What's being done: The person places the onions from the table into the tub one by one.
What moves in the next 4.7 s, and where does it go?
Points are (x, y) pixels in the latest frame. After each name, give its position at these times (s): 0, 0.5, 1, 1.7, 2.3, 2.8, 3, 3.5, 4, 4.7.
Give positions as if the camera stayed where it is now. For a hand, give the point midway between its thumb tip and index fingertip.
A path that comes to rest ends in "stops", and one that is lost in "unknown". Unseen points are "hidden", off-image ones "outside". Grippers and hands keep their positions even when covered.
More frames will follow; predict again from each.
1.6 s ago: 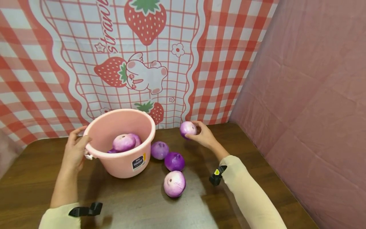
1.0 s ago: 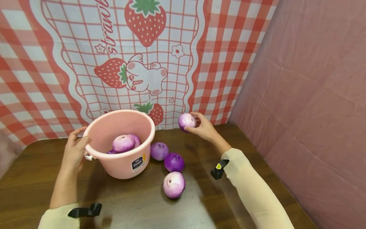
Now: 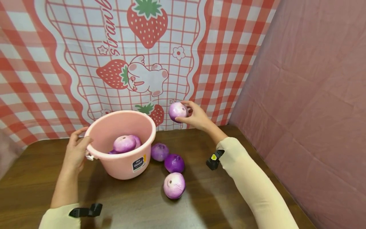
purple and white onion: (178, 112) (169, 111) (160, 109) (147, 112) (136, 115) (125, 122) (122, 124) (118, 127) (105, 142) (105, 142)
right hand: (181, 110) (173, 109) (164, 107) (152, 110) (140, 113) (130, 120) (127, 122) (121, 125) (121, 125) (127, 122)

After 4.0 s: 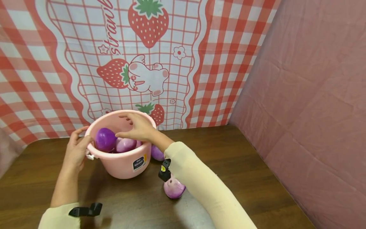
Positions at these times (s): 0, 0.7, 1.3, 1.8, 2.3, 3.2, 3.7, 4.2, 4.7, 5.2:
right hand: (122, 125) (128, 121) (141, 117) (153, 117) (163, 119) (175, 137) (180, 152) (180, 159) stops

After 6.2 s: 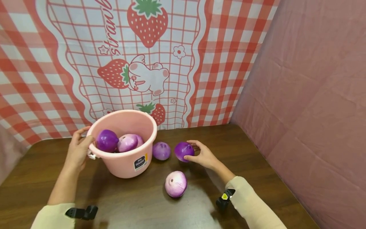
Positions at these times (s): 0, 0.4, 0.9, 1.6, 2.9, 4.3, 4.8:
dark purple onion: (184, 151) (185, 147) (183, 140) (176, 130) (163, 120) (140, 117) (133, 119)
right hand: (189, 149) (190, 144) (188, 138) (181, 128) (168, 117) (145, 115) (138, 117)

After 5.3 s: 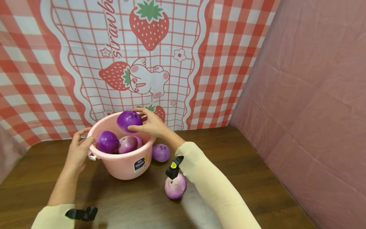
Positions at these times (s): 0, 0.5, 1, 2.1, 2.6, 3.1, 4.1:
dark purple onion: (129, 122) (125, 123) (125, 125) (136, 128) stops
right hand: (135, 119) (130, 121) (130, 121) (134, 120) (148, 118) (161, 123) (168, 140)

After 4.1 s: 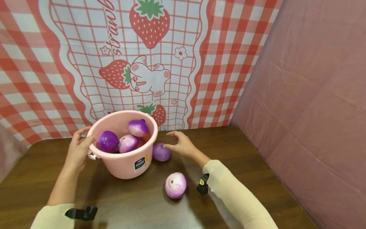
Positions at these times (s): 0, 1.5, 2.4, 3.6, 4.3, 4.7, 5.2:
light purple onion: (162, 152) (161, 151) (163, 151) (169, 146) (177, 133) (177, 130) (172, 123)
right hand: (169, 140) (165, 150) (166, 149) (172, 146) (181, 133) (181, 129) (177, 122)

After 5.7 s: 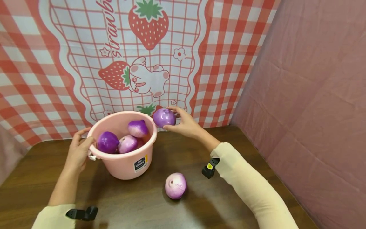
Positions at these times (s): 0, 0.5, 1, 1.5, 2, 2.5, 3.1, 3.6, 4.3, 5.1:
light purple onion: (164, 118) (154, 118) (144, 121) (136, 122) (129, 125) (125, 133) (131, 148) stops
right hand: (169, 118) (159, 116) (149, 120) (141, 120) (134, 124) (130, 127) (139, 122) (153, 121) (167, 136) (174, 160)

